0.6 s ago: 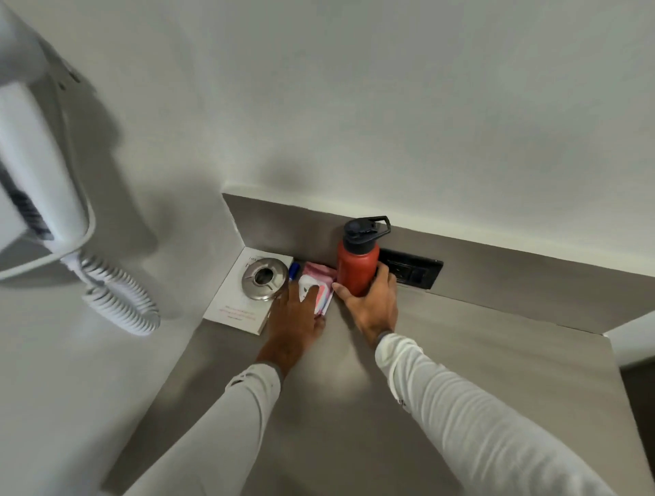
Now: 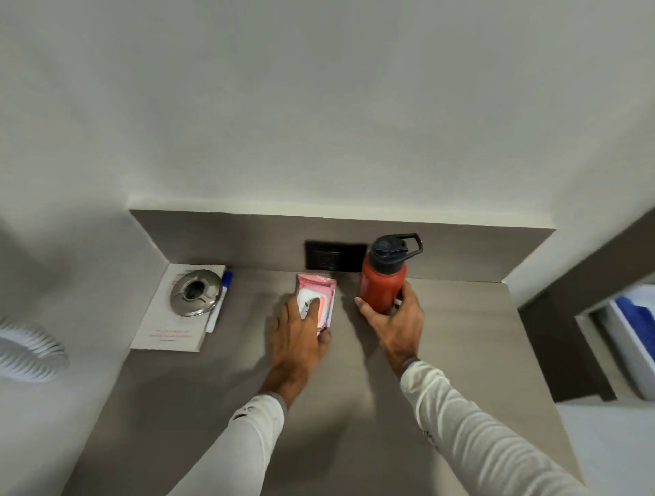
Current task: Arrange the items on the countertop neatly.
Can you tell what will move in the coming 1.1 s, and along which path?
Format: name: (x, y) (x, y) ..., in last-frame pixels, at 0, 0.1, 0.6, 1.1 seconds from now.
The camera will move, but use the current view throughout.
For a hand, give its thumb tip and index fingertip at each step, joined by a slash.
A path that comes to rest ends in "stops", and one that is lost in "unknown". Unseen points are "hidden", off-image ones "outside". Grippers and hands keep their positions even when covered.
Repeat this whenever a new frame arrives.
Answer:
red water bottle with black lid: (384, 276) (417, 277) (488, 281) (487, 285)
pink wet wipes pack: (315, 302) (338, 303) (394, 304) (391, 308)
left hand: (326, 329)/(314, 296) (351, 330)/(340, 297) (411, 329)/(396, 294) (282, 311)/(260, 283)
right hand: (355, 300)/(388, 283) (387, 301)/(421, 285) (455, 301)/(484, 287) (393, 342)/(413, 326)

